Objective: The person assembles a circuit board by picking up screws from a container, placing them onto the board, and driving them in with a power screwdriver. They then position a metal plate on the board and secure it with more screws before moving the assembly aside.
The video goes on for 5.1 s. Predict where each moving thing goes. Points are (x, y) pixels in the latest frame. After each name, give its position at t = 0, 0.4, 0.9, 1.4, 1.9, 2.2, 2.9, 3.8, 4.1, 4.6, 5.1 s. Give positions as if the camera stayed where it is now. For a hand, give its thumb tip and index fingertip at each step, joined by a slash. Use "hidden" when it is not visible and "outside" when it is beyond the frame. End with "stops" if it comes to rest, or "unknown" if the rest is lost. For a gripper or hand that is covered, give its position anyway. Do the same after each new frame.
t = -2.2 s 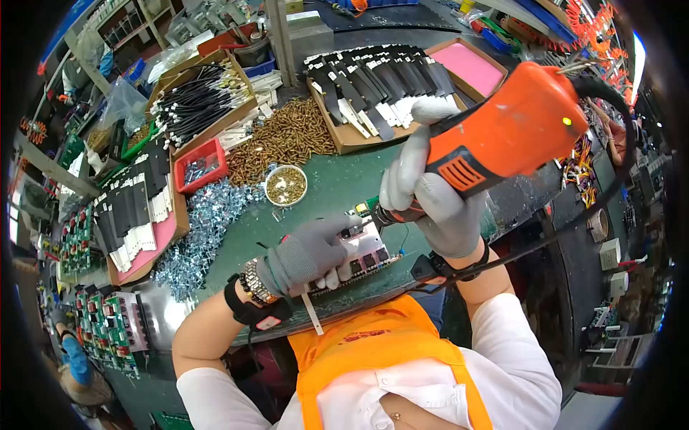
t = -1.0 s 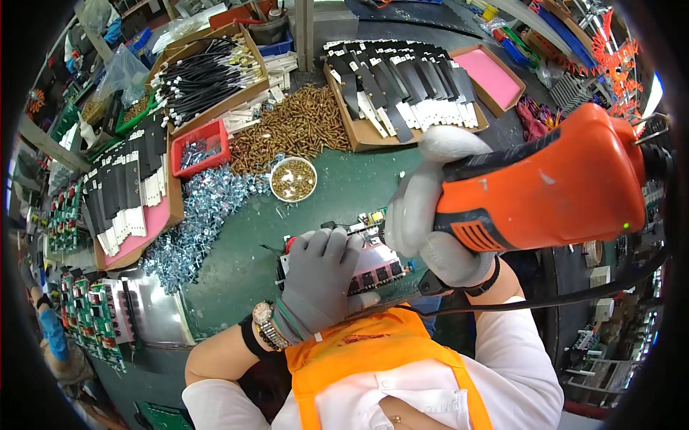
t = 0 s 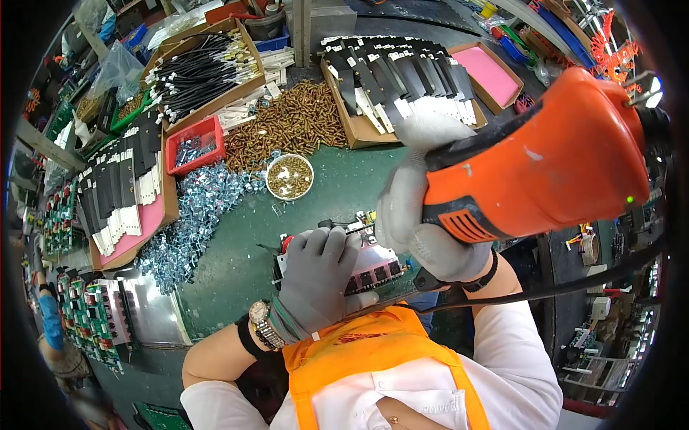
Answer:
orange power screwdriver: (522, 172) (512, 179) (500, 179) (540, 280) (502, 320) (471, 318) (451, 196) (288, 238) (383, 205) (407, 395) outside
circuit board with aluminium heat sink: (362, 261) (363, 259) (328, 271) (328, 271) (328, 271) (328, 271) (331, 271) (312, 274) (319, 279) stops
small silver metal clip: hidden hidden hidden (263, 250) (291, 269) (297, 264) (297, 254) (295, 253) (299, 260) stops
left hand: (370, 298)/(356, 241) (368, 295)/(354, 238) (229, 210)/(233, 208) (245, 231)/(254, 223) (279, 276)/(289, 263) (287, 270)/(292, 255) (309, 312)/(292, 255) (307, 310)/(290, 255) (231, 199)/(231, 185) (219, 210)/(217, 207) (280, 303)/(293, 289)
right hand: (426, 240)/(424, 129) (421, 268)/(416, 133) (410, 219)/(414, 124) (508, 337)/(548, 145) (468, 391)/(538, 235) (412, 366)/(440, 125) (320, 243)/(324, 154) (250, 310)/(228, 196) (276, 260)/(268, 183) (318, 403)/(294, 323) outside

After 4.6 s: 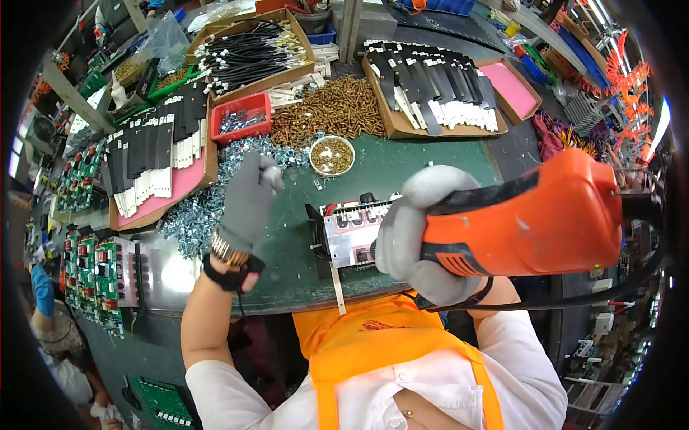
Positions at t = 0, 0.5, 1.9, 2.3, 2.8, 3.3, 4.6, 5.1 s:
orange power screwdriver: (511, 226) (570, 268) (534, 257) (510, 257) (517, 241) (507, 224) (600, 279) (606, 249)
small silver metal clip: hidden (345, 249) (367, 256) stops
left hand: (272, 169)/(269, 166) (330, 253)/(341, 243) (379, 283)/(379, 261) (378, 284)/(379, 271) (306, 194)/(306, 186) (277, 156)/(275, 158) (360, 260)/(365, 252) (398, 280)/(397, 252)
right hand: (418, 288)/(427, 170) (517, 330)/(570, 214) (462, 324)/(472, 179) (417, 313)/(420, 225) (424, 312)/(417, 238) (479, 276)/(478, 238) (550, 327)/(600, 242) (549, 296)/(575, 199)

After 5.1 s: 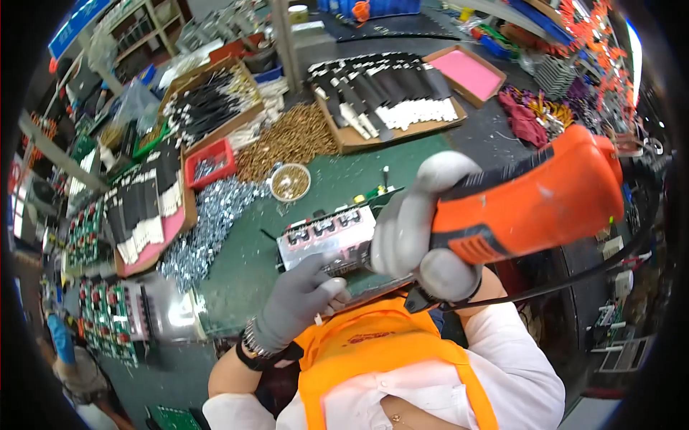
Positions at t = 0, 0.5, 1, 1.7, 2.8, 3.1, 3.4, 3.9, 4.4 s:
orange power screwdriver: (511, 210) (477, 180) (449, 205) (393, 223) (459, 193) (537, 227) (535, 237) (516, 177) (492, 171)
small silver metal clip: (332, 264) (332, 263) (338, 254) (338, 256) (331, 248) hidden hidden hidden hidden
left hand: (338, 284)/(339, 258) (352, 282)/(346, 256) (362, 289)/(357, 265) (360, 283)/(357, 262) (270, 226)/(276, 208) (333, 264)/(343, 252) (336, 266)/(343, 258) (382, 270)/(379, 244) (384, 275)/(382, 253)
right hand: (431, 281)/(429, 163) (406, 233)/(398, 131) (372, 258)/(375, 157) (330, 267)/(331, 203) (446, 250)/(443, 139) (522, 290)/(540, 172) (520, 294)/(539, 182) (448, 214)/(447, 135) (417, 236)/(411, 146)

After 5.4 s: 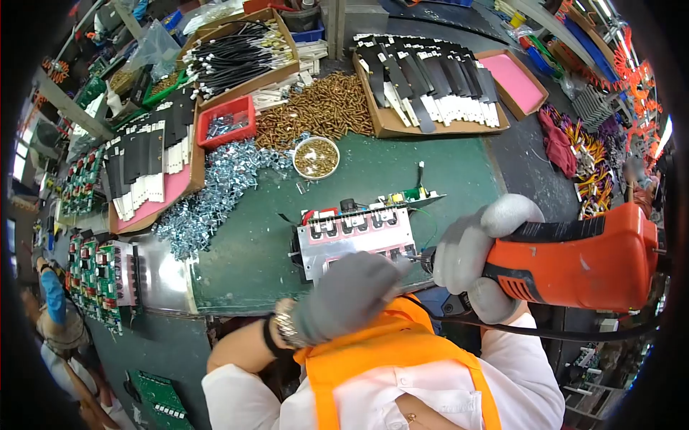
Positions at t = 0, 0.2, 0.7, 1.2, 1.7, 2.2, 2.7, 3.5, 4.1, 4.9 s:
orange power screwdriver: (560, 263) (568, 257) (600, 222) (624, 199) (626, 226) (585, 148) (568, 149) (593, 220) (594, 215) (573, 199)
short white metal strip: hidden hidden hidden hidden hidden hidden (308, 71) (343, 152) (409, 214) (405, 208)
brass screw: hidden hidden hidden hidden (371, 210) (371, 200) (405, 184) (388, 219) (418, 233) (410, 233)
left hand: (390, 289)/(408, 265) (294, 160)/(301, 138) (298, 130)/(297, 127) (353, 166)/(356, 157) (355, 202)/(363, 198) (376, 185)/(387, 170) (294, 87)/(293, 80) (338, 123)/(336, 118) (410, 184)/(401, 182) (399, 176)/(395, 170)
right hand: (487, 305)/(511, 213) (507, 291)/(526, 194) (548, 264)/(560, 169) (626, 224)/(635, 129) (623, 259)/(647, 146) (593, 164)/(587, 101) (573, 156)/(570, 114) (597, 239)/(606, 155) (575, 237)/(572, 139) (507, 238)/(512, 145)

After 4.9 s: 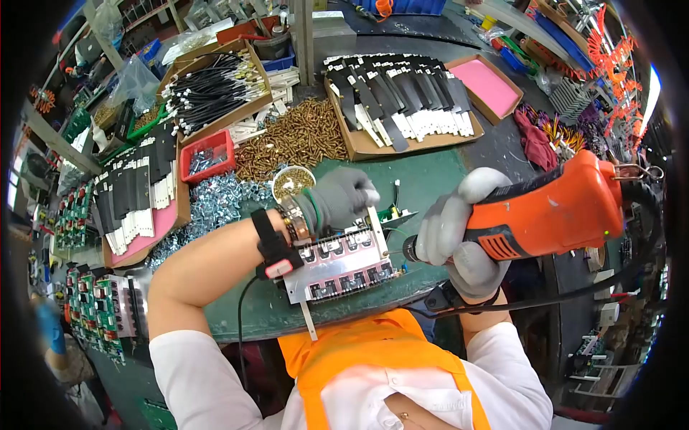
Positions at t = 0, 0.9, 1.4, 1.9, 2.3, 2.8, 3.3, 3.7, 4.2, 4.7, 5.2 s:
orange power screwdriver: (527, 218) (552, 260) (575, 276) (578, 271) (540, 175) (508, 154) (529, 180) (527, 202) (504, 228) (502, 250) (526, 328)
black-sleeved metal plate: hidden hidden hidden hidden hidden hidden hidden hidden hidden (139, 199) (236, 265)
brass screw: hidden hidden (333, 263) (354, 267) (378, 230) (377, 230) (377, 232) hidden hidden hidden hidden
left hand: (371, 199)/(368, 193) (312, 125)/(308, 122) (348, 277)/(354, 263) (360, 282)/(366, 257) (368, 208)/(370, 185) (370, 212)/(367, 211) (370, 211)/(377, 206) (371, 212)/(377, 204) (167, 184)/(164, 177) (156, 212)/(152, 215) (247, 325)/(252, 293)
right hand: (458, 263)/(463, 171) (518, 298)/(535, 182) (571, 313)/(601, 212) (566, 311)/(592, 205) (502, 191)/(506, 125) (422, 195)/(433, 133) (460, 194)/(442, 142) (456, 248)/(454, 168) (436, 251)/(447, 183) (433, 268)/(451, 192) (471, 360)/(523, 184)

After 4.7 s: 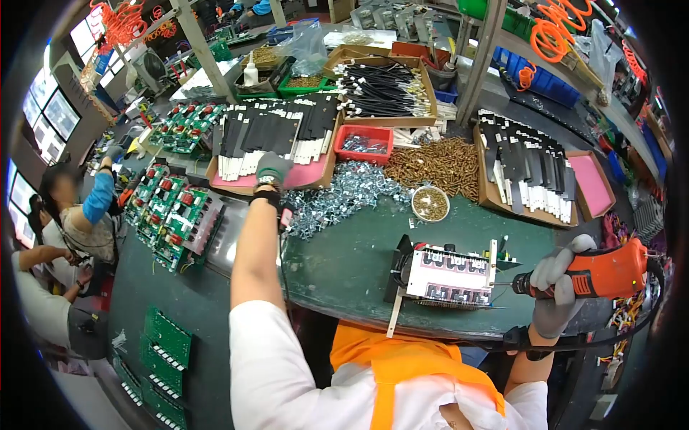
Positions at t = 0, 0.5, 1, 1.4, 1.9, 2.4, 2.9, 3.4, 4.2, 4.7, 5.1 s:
orange power screwdriver: (594, 274) (614, 283) (595, 264) (585, 258) (590, 261) (539, 192) (501, 157) (548, 222) (450, 206) (537, 196) (526, 194)
black-sleeved metal plate: (276, 145) (388, 239) (411, 274) (399, 267) (401, 271) (407, 277) (408, 270) (404, 272) (405, 326) (408, 272) (406, 273)
left hand: (286, 164)/(280, 164) (373, 292)/(383, 269) (393, 312)/(404, 306) (386, 308)/(396, 299) (390, 310)/(397, 302) (407, 315)/(409, 305) (410, 308)/(410, 302) stops
right hand: (561, 274)/(576, 236) (590, 303)/(619, 220) (566, 280)/(578, 200) (523, 268)/(549, 187) (536, 280)/(559, 185) (471, 216)/(491, 163) (449, 206)/(453, 184) (465, 271)/(471, 203) (436, 281)/(446, 216) (470, 224)/(485, 167) (458, 223)/(471, 167)

